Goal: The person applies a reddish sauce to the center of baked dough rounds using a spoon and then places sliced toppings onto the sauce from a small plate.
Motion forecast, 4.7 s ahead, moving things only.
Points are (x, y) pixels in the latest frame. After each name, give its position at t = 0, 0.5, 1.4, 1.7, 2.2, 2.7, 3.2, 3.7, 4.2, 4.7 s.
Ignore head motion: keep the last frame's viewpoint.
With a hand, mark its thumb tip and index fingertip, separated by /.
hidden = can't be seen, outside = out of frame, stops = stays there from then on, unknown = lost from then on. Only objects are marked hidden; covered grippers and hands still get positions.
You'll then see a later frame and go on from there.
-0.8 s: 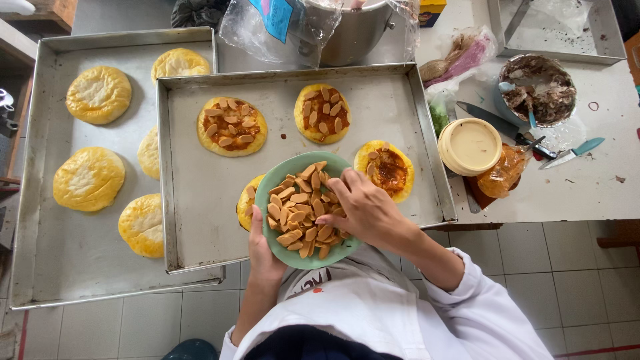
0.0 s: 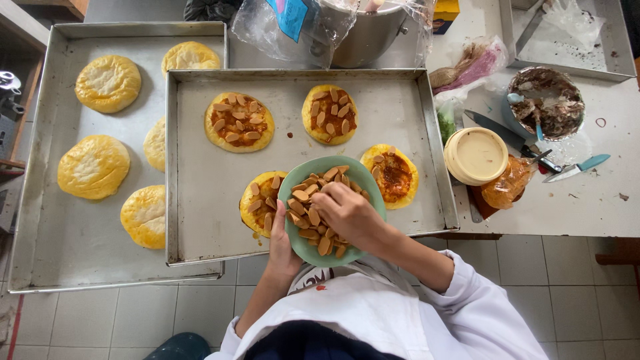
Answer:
green plate of sausage slices: (331, 211) (312, 203) (294, 200) (295, 201) (298, 201) (296, 201) (297, 202) (296, 203) (299, 203) (300, 205)
handful of sausage slices: hidden (409, 167) (400, 176) (407, 188) (398, 170) (412, 159) (408, 158) (409, 155) (411, 165) (412, 173)
left hand: (279, 204)/(307, 194) (260, 201)/(283, 187) (237, 204)/(266, 188) (237, 205)/(266, 189) (241, 204)/(271, 189) stops
right hand: (316, 209)/(315, 197) (409, 150)/(404, 153) (388, 177)/(390, 175) (393, 194)/(395, 188) (388, 171)/(391, 167) (402, 156)/(400, 152) (399, 157)/(404, 151) (406, 154)/(412, 148) (409, 165)/(412, 164) (408, 171)/(413, 166)

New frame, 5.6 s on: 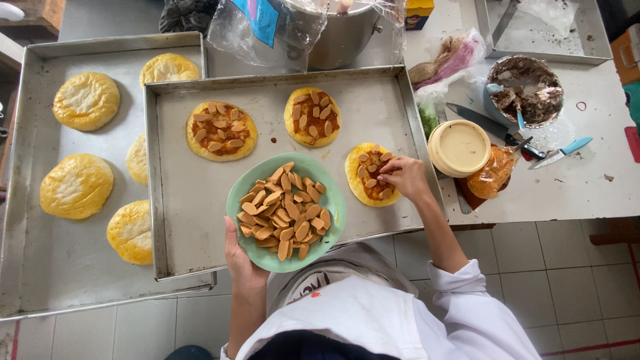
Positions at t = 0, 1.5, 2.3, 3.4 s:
green plate of sausage slices: (286, 212) (330, 223) (374, 204) (572, 210)
left hand: (226, 220)/(259, 202) (272, 217)/(303, 202) (323, 207)/(343, 192) (457, 164)/(441, 149)
right hand: (379, 178)/(382, 170) (318, 227)/(307, 213) (434, 193)/(421, 177) (612, 227)/(607, 220)

